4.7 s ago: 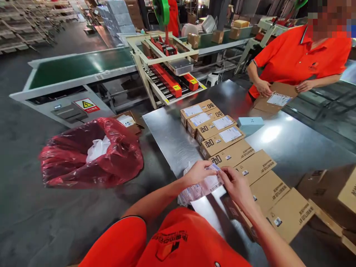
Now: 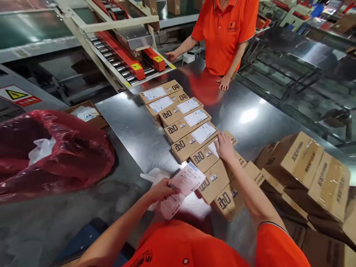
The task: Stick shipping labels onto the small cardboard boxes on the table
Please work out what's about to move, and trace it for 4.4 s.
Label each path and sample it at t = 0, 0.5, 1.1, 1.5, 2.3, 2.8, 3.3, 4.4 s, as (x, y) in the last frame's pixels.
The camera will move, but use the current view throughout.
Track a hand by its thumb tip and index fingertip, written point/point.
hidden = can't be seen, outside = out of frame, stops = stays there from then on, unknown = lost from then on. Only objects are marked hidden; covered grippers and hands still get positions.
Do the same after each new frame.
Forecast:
strip of shipping labels: (181, 187) (183, 189) (195, 218) (190, 205) (182, 208) (182, 233) (197, 250) (201, 190)
left hand: (180, 192)/(177, 194) (183, 196)/(184, 193) (206, 203)/(202, 202) (184, 213)/(183, 209) (176, 207)/(179, 197) (185, 212)/(183, 211) (210, 233)/(203, 224) (208, 201)/(205, 193)
right hand: (217, 141)/(218, 136) (204, 161)/(200, 152) (216, 203)/(215, 204) (234, 160)/(239, 157) (195, 202)/(190, 188) (191, 215)/(198, 210) (213, 236)/(210, 232) (239, 174)/(246, 165)

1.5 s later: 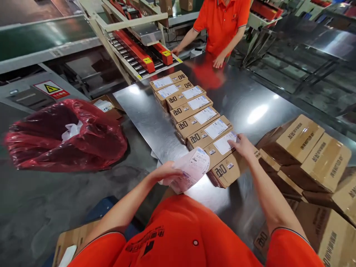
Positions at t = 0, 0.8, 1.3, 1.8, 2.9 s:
strip of shipping labels: (189, 169) (182, 168) (180, 182) (191, 192) (199, 159)
left hand: (183, 174)/(183, 173) (177, 167)/(180, 163) (183, 168)/(182, 168) (202, 178)/(198, 176) (204, 166)/(203, 164)
right hand: (231, 138)/(237, 137) (191, 157)/(188, 152) (187, 164)/(194, 165) (204, 181)/(203, 183) (235, 151)/(243, 145)

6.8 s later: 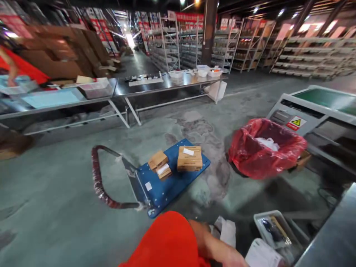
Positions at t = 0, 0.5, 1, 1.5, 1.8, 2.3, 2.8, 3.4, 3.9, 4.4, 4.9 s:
strip of shipping labels: hidden hidden (292, 265) outside outside outside outside outside outside outside outside

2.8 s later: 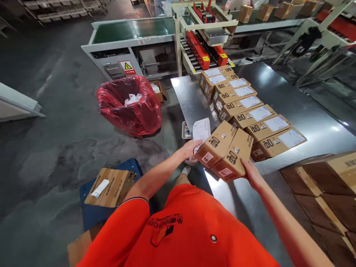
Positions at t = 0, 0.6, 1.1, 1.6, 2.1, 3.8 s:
strip of shipping labels: (201, 133) (190, 159) (203, 152) (206, 162) (193, 153) (202, 160)
small cardboard box: (216, 145) (218, 138) stops
left hand: (205, 141)/(205, 141) (186, 170)/(187, 169) (198, 154)/(198, 146) (210, 154)/(204, 156) (193, 157)/(193, 159) (203, 165)/(202, 166)
right hand: (241, 157)/(237, 155) (197, 150)/(200, 151) (210, 149)/(211, 151) (212, 156)/(212, 160) (233, 124)/(237, 123) (257, 129)/(263, 132)

